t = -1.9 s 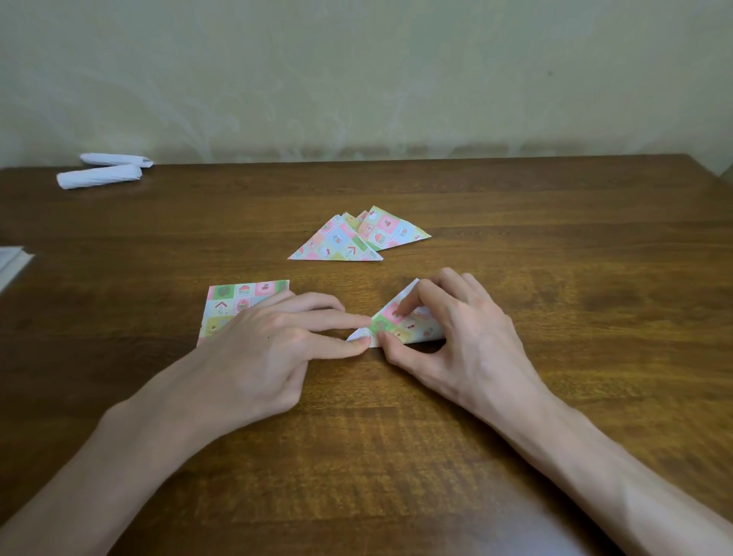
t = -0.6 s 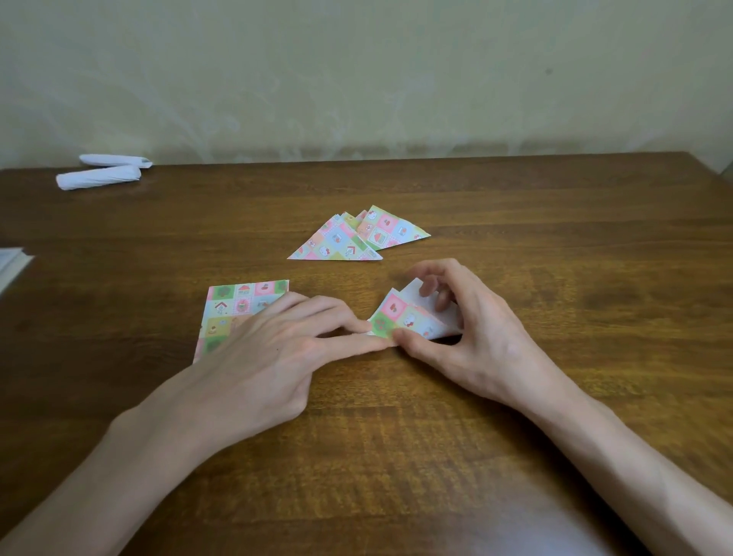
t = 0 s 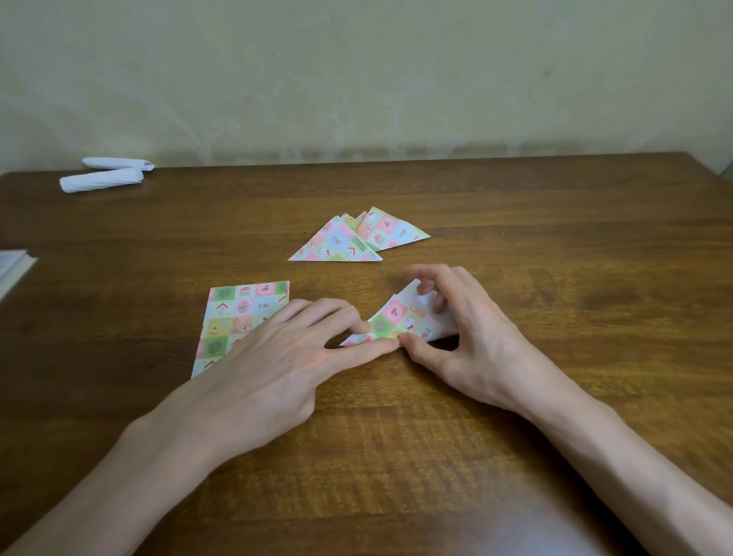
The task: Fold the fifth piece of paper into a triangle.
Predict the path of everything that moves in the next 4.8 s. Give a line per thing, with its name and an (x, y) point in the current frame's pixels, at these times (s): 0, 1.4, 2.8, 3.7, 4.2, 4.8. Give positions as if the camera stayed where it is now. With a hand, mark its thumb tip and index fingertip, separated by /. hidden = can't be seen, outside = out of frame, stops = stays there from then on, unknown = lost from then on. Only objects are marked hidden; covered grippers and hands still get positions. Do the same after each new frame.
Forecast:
left hand: (297, 367)/(392, 331) (304, 370)/(404, 336) (324, 369)/(423, 328) (284, 346)/(367, 344) (278, 352)/(358, 351) (309, 366)/(377, 351)
right hand: (401, 342)/(403, 275) (421, 331)/(418, 270) (448, 338)/(426, 258) (461, 335)/(429, 263) (407, 325)/(421, 258) (383, 348)/(416, 247)

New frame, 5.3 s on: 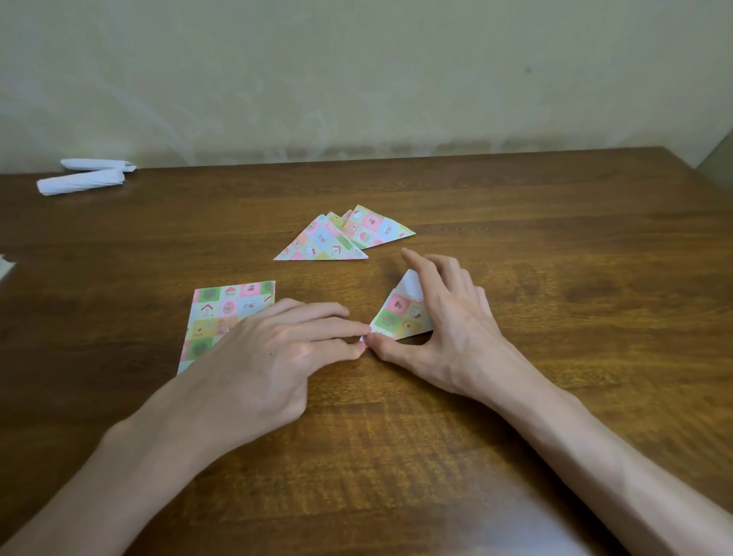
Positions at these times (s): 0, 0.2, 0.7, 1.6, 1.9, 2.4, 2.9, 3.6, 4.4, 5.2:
pastel patterned origami paper with white back: (410, 310) (412, 309) (413, 308) (416, 308) (416, 309) (408, 306) (390, 319) (365, 320) (357, 314) (359, 318)
left hand: (298, 365)/(362, 350) (300, 364)/(362, 352) (290, 370)/(368, 349) (273, 356)/(359, 346) (273, 355)/(356, 347) (347, 369)/(391, 330) (344, 353)/(368, 339) (311, 333)/(345, 322) (343, 340)/(352, 328) (348, 357)/(355, 347)
right hand: (366, 342)/(400, 247) (375, 338)/(403, 247) (391, 336)/(409, 240) (464, 323)/(431, 243) (470, 324)/(430, 250) (464, 314)/(402, 267) (431, 308)/(414, 281) (388, 353)/(381, 302) (373, 382)/(363, 325) (373, 353)/(371, 345)

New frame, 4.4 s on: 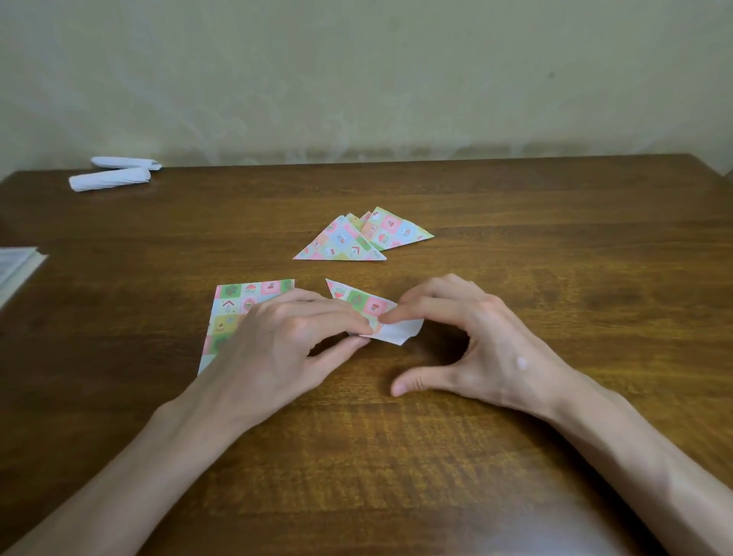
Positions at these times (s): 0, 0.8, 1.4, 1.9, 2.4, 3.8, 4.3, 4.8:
left hand: (362, 340)/(370, 328) (366, 356)/(373, 347) (354, 372)/(393, 357) (355, 371)/(392, 362) (351, 371)/(387, 369) (356, 370)/(388, 364) (324, 378)/(394, 374) (342, 371)/(398, 365)
right hand: (391, 383)/(382, 325) (391, 353)/(389, 345) (392, 349)/(390, 341) (405, 362)/(399, 348) (405, 359)/(395, 348) (402, 355)/(400, 350) (382, 363)/(394, 345) (386, 357)/(379, 314)

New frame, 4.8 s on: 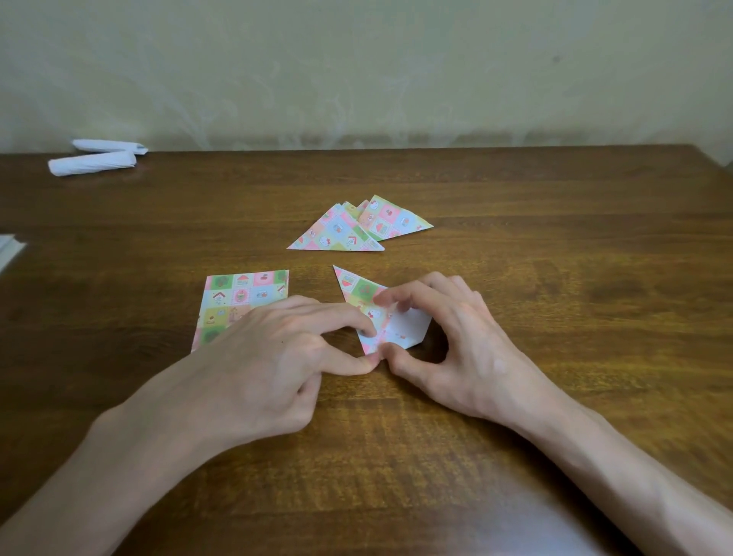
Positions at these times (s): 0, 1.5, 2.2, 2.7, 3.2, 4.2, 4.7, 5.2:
left hand: (339, 366)/(397, 360) (299, 358)/(378, 363) (374, 384)/(373, 367) (368, 380)/(379, 366) (368, 375)/(374, 363) (391, 356)/(390, 278) (345, 329)/(360, 328) (363, 347)/(363, 343)
right hand: (385, 351)/(377, 307) (387, 350)/(392, 260) (377, 354)/(388, 264) (407, 347)/(396, 267) (404, 339)/(386, 299) (400, 340)/(395, 322) (399, 363)/(422, 347) (395, 378)/(385, 342)

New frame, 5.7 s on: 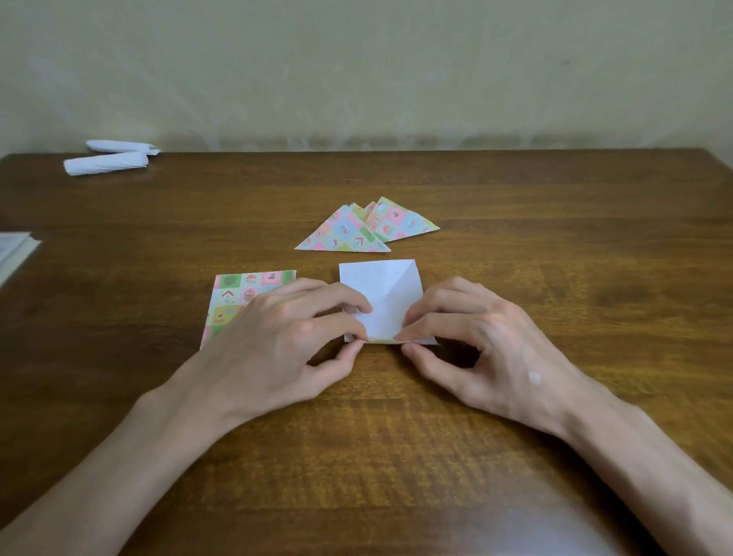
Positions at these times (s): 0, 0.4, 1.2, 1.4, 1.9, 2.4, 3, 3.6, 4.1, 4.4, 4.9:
left hand: (359, 341)/(359, 339) (362, 332)/(362, 336) (367, 330)/(358, 330) (370, 326)/(362, 328) (370, 324)/(363, 325) (361, 324)/(363, 324) (367, 326)/(365, 320) (368, 326)/(370, 321) stops
right hand: (409, 345)/(405, 345) (404, 324)/(405, 335) (401, 321)/(404, 314) (401, 319)/(404, 313) (401, 315)/(404, 317) (398, 316)/(387, 314) (398, 317)/(386, 317) (401, 316)/(397, 315) (399, 314)/(392, 313) (400, 316)/(389, 314) (378, 333)/(388, 317)

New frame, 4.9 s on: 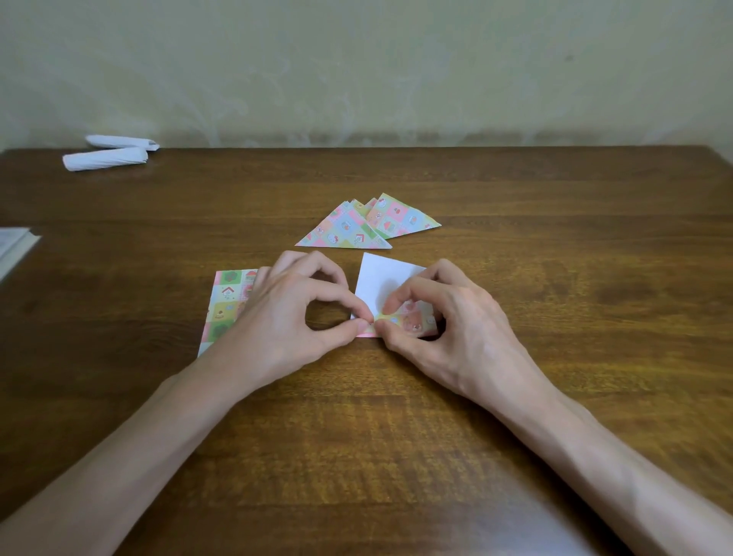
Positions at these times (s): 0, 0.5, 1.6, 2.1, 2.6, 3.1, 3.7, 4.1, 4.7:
pastel patterned origami paper with white back: (392, 297) (391, 298) (393, 300) (391, 299) (394, 298) (394, 299) (384, 292) (372, 284) (374, 283)
left hand: (371, 325)/(374, 318) (364, 317)/(374, 320) (386, 333)/(378, 329) (383, 330)/(379, 322) (381, 330)/(381, 323) (381, 328)/(379, 327) (380, 322)/(366, 321) (363, 311)/(359, 309) (373, 309)/(363, 307)
right hand: (380, 329)/(390, 314) (376, 331)/(390, 314) (379, 333)/(385, 294) (381, 331)/(387, 286) (388, 331)/(395, 275) (400, 330)/(398, 268) (388, 317)/(390, 253) (374, 310)/(367, 257) (382, 316)/(378, 249)

